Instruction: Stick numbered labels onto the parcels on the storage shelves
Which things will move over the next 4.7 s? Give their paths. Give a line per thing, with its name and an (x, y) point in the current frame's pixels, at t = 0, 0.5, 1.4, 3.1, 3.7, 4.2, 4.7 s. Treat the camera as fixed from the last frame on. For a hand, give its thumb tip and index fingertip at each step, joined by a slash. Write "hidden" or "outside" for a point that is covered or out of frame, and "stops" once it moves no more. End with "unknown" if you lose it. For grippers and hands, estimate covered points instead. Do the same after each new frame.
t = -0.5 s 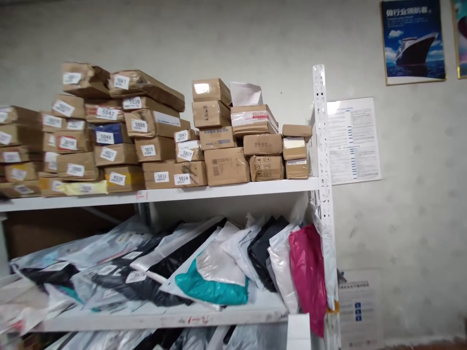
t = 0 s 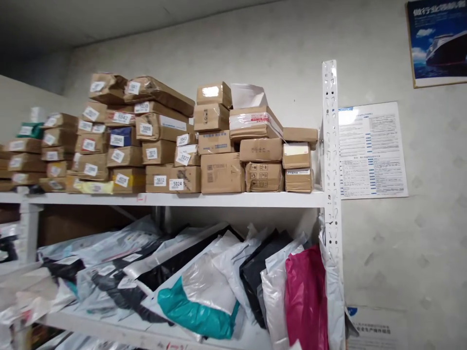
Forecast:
strip of numbered labels: hidden hidden (190, 227) (183, 199) (175, 200) (181, 194) (167, 193)
label 6002: hidden (275, 206) hidden (231, 180) stops
label 6003: hidden hidden (215, 181) (212, 145) stops
label 6004: hidden hidden (208, 198) (192, 133) hidden hidden (210, 115)
label 6005: hidden hidden (196, 212) (184, 154) (172, 150) (171, 139) (200, 91)
label 6006: hidden hidden (191, 226) (186, 167) (176, 165) (177, 152) (169, 158)
label 6007: hidden hidden (185, 239) (186, 183) (177, 180) (179, 167) (171, 173)
label 6008: hidden hidden (178, 251) (183, 199) (176, 196) (181, 183) (169, 186)
label 6009: hidden hidden hidden (178, 215) (172, 211) (181, 199) (165, 200)
label 6010: hidden hidden hidden (173, 229) (166, 226) (179, 214) (159, 212)

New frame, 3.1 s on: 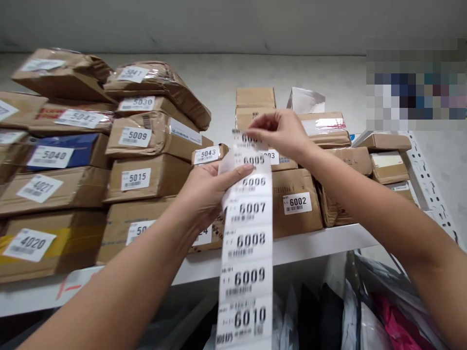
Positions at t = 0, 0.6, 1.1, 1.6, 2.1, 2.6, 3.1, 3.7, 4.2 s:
strip of numbered labels: (248, 243) (238, 248) (237, 235) (225, 234) (220, 239) (225, 233) (226, 237) (227, 235) hidden
small brown cardboard parcel: (255, 98) (255, 98) (255, 98) (255, 98) (252, 87) (255, 61) (288, 125) (294, 124) (265, 52)
label 6004: (250, 138) hidden hidden (259, 121) stops
label 6005: (252, 162) (240, 154) (232, 140) (248, 96) (251, 84) (260, 72) (268, 72) (277, 71) (285, 70)
label 6006: (251, 184) (240, 181) (236, 162) (234, 168) (230, 180) (231, 179) (235, 177) (233, 178) hidden
label 6007: (250, 211) (239, 208) (235, 186) (232, 194) (227, 206) (229, 204) (232, 203) (232, 203) hidden
label 6008: (247, 243) (238, 238) (236, 215) (228, 220) (223, 235) (225, 231) (229, 230) (229, 230) hidden
label 6009: (246, 279) (236, 274) (238, 246) (223, 250) (216, 267) (221, 260) (224, 259) (225, 260) hidden
label 6010: (244, 319) (234, 316) (240, 277) (218, 280) (211, 293) (218, 286) (221, 289) (222, 288) hidden
left hand: (257, 170)/(251, 172) (239, 160)/(238, 173) (235, 148)/(231, 158) (227, 180)/(220, 188) (221, 191)/(210, 203) (226, 189)/(215, 200) stops
right hand: (239, 131)/(246, 131) (232, 144)/(239, 134) (221, 128)/(237, 130) (253, 99)/(251, 72) (236, 96)/(261, 67) (246, 100)/(257, 65) (297, 170)/(315, 156) (301, 171)/(323, 156) (253, 92)/(281, 59)

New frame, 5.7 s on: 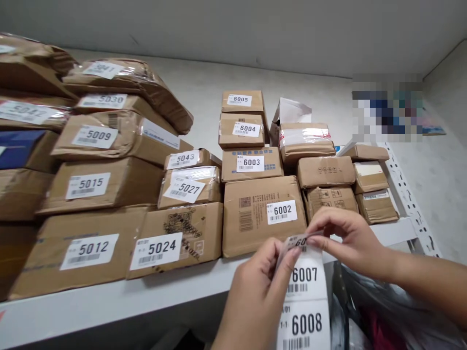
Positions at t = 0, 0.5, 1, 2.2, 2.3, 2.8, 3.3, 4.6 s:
strip of numbered labels: (304, 297) hidden hidden (363, 273) (359, 269) (353, 263) (339, 255) (328, 245)
label 6006: (299, 243) (335, 244) (334, 209) hidden hidden (339, 206) stops
label 6007: (304, 278) hidden hidden (342, 208) (341, 200) (330, 161) (334, 174) (334, 171)
label 6008: (304, 327) hidden hidden (339, 237) (333, 227) (330, 198) (319, 193) (303, 138)
label 6009: hidden hidden hidden (360, 265) (351, 252) (340, 217) (328, 213) (322, 181)
label 6010: hidden hidden hidden (374, 300) (367, 286) (347, 244) (334, 239) (322, 203)
right hand: (304, 240)/(303, 241) (340, 238)/(333, 244) (337, 202)/(338, 206) (343, 202)/(343, 206) (337, 194)/(339, 197) (328, 158)/(329, 161) (330, 177)/(331, 167) (306, 137)/(309, 120)

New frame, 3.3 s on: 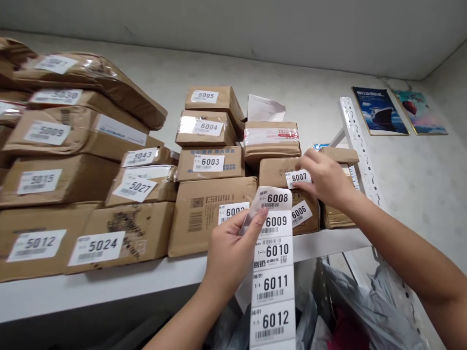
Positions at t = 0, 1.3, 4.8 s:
strip of numbered labels: (273, 269) (262, 258) hidden
white paper mailer parcel: (265, 109) (265, 109) (327, 81)
label 6008: (275, 199) (275, 140) (277, 136)
label 6009: (274, 223) (273, 187) hidden
label 6010: (273, 251) (267, 212) hidden
left hand: (272, 210)/(267, 229) (263, 203)/(261, 223) unknown
right hand: (297, 182)/(297, 171) (275, 138)/(278, 121) (322, 143)/(341, 143)

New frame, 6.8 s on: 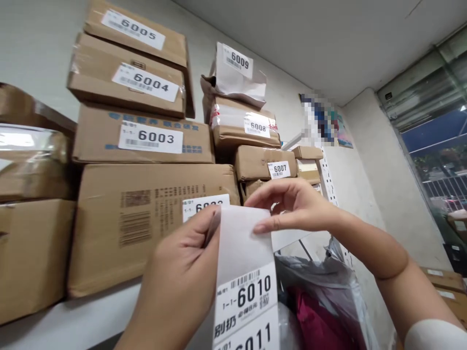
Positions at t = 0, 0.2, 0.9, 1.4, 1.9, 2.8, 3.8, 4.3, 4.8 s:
strip of numbered labels: (246, 287) (277, 272) (332, 246) (354, 246) (359, 248) (341, 252) (336, 243) (334, 237) (330, 232)
label 6010: (246, 295) (276, 269) (323, 229) (338, 221) (338, 218) (320, 195) hidden hidden (331, 187)
right hand: (245, 237)/(244, 214) (279, 215)/(277, 211) (326, 225)/(315, 211) (345, 215)/(336, 213) (342, 214)/(338, 216) (323, 191)/(322, 194) (298, 213)/(299, 198) (288, 200)/(297, 186) (333, 191)/(322, 183)

